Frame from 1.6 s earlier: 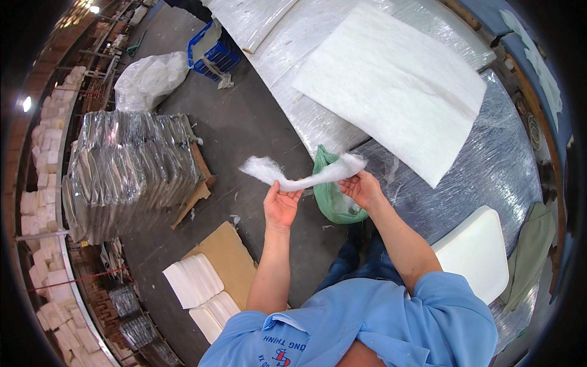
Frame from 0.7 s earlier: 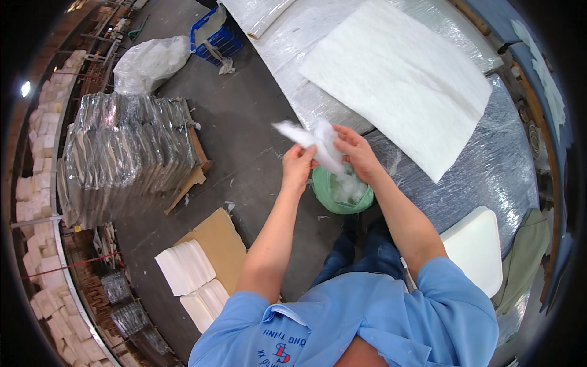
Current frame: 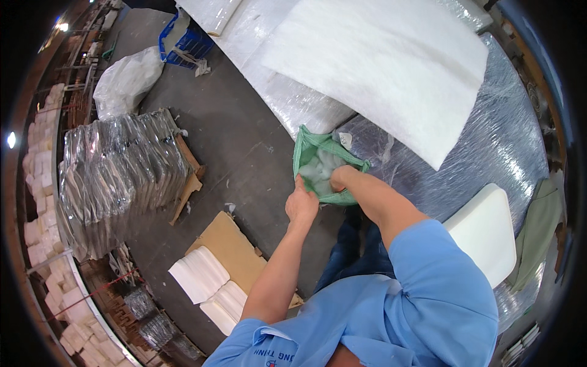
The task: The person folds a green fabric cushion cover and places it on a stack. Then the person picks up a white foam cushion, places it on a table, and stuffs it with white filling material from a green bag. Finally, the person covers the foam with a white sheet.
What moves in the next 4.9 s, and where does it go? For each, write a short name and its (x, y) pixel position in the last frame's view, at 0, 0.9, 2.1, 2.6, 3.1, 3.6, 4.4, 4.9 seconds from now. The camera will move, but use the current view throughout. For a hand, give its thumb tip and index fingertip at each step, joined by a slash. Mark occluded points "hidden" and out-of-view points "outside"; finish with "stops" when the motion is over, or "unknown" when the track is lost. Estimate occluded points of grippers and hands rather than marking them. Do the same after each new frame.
white fiber filling strip: hidden hidden (366, 145) (405, 169) (404, 187) (413, 185) (457, 276) (461, 278)
left hand: (308, 193)/(295, 175) (311, 197)/(313, 192) (339, 162)/(341, 157) (407, 176)/(412, 170) (425, 144)/(434, 141) (422, 184)/(428, 182) (462, 277)/(460, 274) (470, 277)/(463, 275)
right hand: (327, 181)/(326, 178) (321, 182)/(317, 175) (422, 108)/(410, 92) (459, 146)/(467, 127) (395, 206)/(395, 200) (434, 201)/(423, 182) (467, 268)/(464, 262) (473, 272)/(468, 269)

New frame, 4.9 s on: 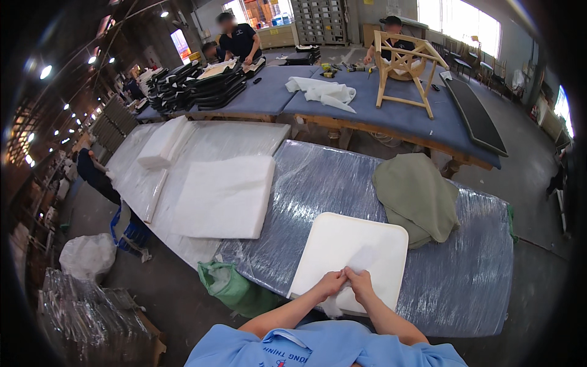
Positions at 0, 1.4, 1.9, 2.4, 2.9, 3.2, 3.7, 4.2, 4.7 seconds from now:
white fiber filling strip: (345, 280) (285, 307) (293, 311) (302, 314) (302, 308) (307, 307) (291, 303) (309, 305) (303, 296)
small white fiber tuft: hidden (421, 291) (352, 262) (334, 271) (331, 264) (334, 262) (332, 265) (329, 259) (331, 258)
left hand: (349, 272)/(350, 279) (306, 280)/(298, 280) (331, 279)/(334, 276) (329, 272)/(328, 277) (327, 267)/(325, 272) (327, 265)/(326, 271) (324, 274)/(325, 269) (325, 260)/(326, 261) (328, 261)/(327, 264)
right hand: (345, 267)/(343, 270) (408, 287)/(407, 291) (342, 279)/(342, 286) (335, 267)/(336, 270) (336, 266)/(337, 269) (342, 264)/(342, 269) (337, 272)/(340, 265) (339, 263)/(338, 263) (336, 258)/(338, 262)

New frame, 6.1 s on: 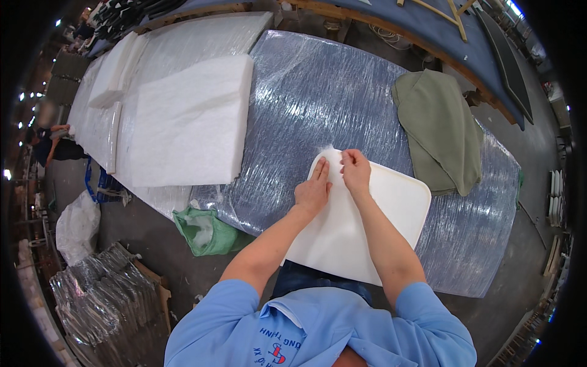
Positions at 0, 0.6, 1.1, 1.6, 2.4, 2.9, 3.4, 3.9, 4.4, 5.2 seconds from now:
white fiber filling strip: hidden hidden hidden hidden hidden hidden (304, 194) (315, 218) (314, 221) (326, 214)
left hand: (330, 184)/(325, 161) (327, 186)/(321, 162) (330, 182)/(325, 159) (340, 202)/(337, 176) (341, 204)/(338, 177) (349, 205)/(347, 177) (295, 165)/(290, 155) (313, 211)/(313, 215) (309, 209)/(311, 213) (325, 216)/(322, 222)
right hand: (341, 154)/(340, 155) (332, 166)/(329, 162) (329, 178)/(331, 156) (351, 138)/(349, 135) (323, 130)/(325, 140) (331, 142)/(339, 152) (300, 215)/(299, 204) (318, 212)/(317, 217) (317, 215)/(316, 221) (336, 214)/(331, 220)

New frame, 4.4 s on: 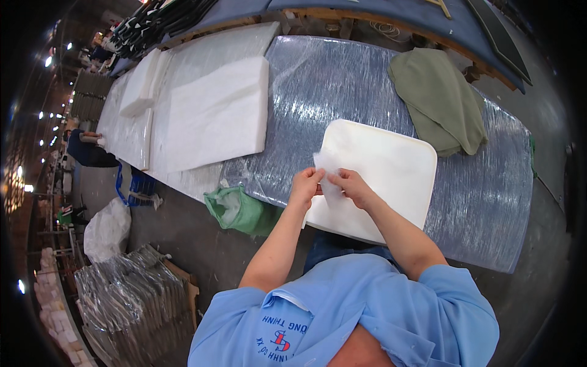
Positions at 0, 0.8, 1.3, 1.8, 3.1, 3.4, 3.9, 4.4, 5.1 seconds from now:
white fiber filling strip: (328, 179) (338, 172) (350, 174) (366, 173) (372, 191) (368, 194) (357, 192) hidden hidden
small white fiber tuft: hidden hidden hidden hidden (401, 182) (401, 183) (394, 183) (445, 143) (428, 153)
left hand: (323, 168)/(326, 173) (338, 175)/(336, 181) (349, 177)/(346, 182) (362, 183)/(364, 185) (397, 180)/(393, 186) (396, 182)/(388, 189) (389, 184)/(388, 185) (372, 183)/(373, 174) (409, 158)/(408, 155)
right hand: (331, 172)/(330, 179) (347, 172)/(344, 178) (354, 173)/(353, 179) (358, 174)/(354, 175) (401, 187)/(398, 191) (404, 185)/(401, 188) (398, 185)/(397, 184) (450, 151)/(452, 145) (436, 163)/(438, 162)

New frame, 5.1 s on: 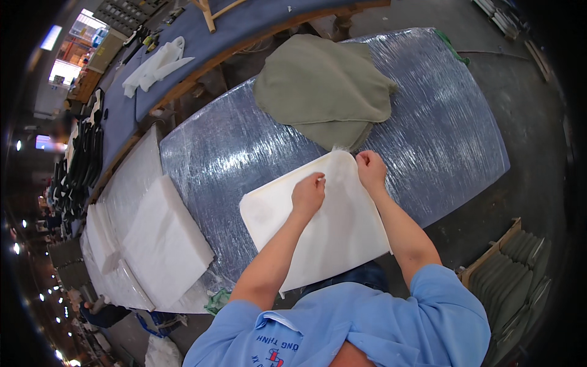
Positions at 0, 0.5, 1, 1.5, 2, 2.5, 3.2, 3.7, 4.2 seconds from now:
left hand: (325, 181)/(323, 176) (332, 161)/(326, 162) (338, 174)/(332, 171) (341, 183)/(337, 161) (338, 187)/(326, 159) (329, 203)/(325, 186) (233, 314)/(223, 312) (222, 303)/(219, 297) (202, 271)/(197, 267)
right hand: (356, 160)/(357, 156) (345, 164)/(349, 167) (346, 152)/(353, 154) (354, 145)/(357, 145) (343, 145)/(342, 153) (325, 169)/(328, 147) (324, 162)/(333, 135) (333, 252)/(343, 234) (372, 273)/(387, 261)

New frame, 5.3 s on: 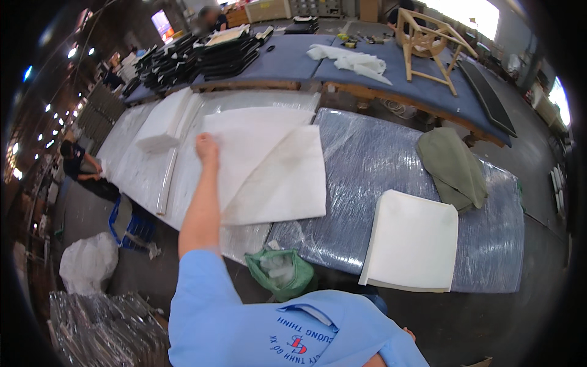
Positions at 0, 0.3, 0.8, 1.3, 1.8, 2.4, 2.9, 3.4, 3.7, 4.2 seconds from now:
white batting sheet: (248, 156) (161, 149) (208, 274) (346, 280) (308, 318) (265, 336) (368, 313) (411, 266) (399, 237) (405, 235)
left hand: (205, 130)/(208, 132) (105, 147)/(104, 141) (250, 270)/(251, 273) (373, 301)/(378, 291) outside/(257, 361) (206, 349)/(199, 337) (320, 316)/(326, 304) (375, 225)/(379, 222) (367, 192)/(362, 187) (381, 202)/(389, 194)
right hand: (404, 323)/(403, 325) (421, 295)/(418, 296) (350, 281)/(336, 258) (366, 298)/(354, 292) (272, 333)/(268, 325) (305, 356)/(295, 345) (444, 278)/(439, 273) (478, 219)/(476, 213) (447, 186)/(444, 186) (441, 194)/(441, 196)

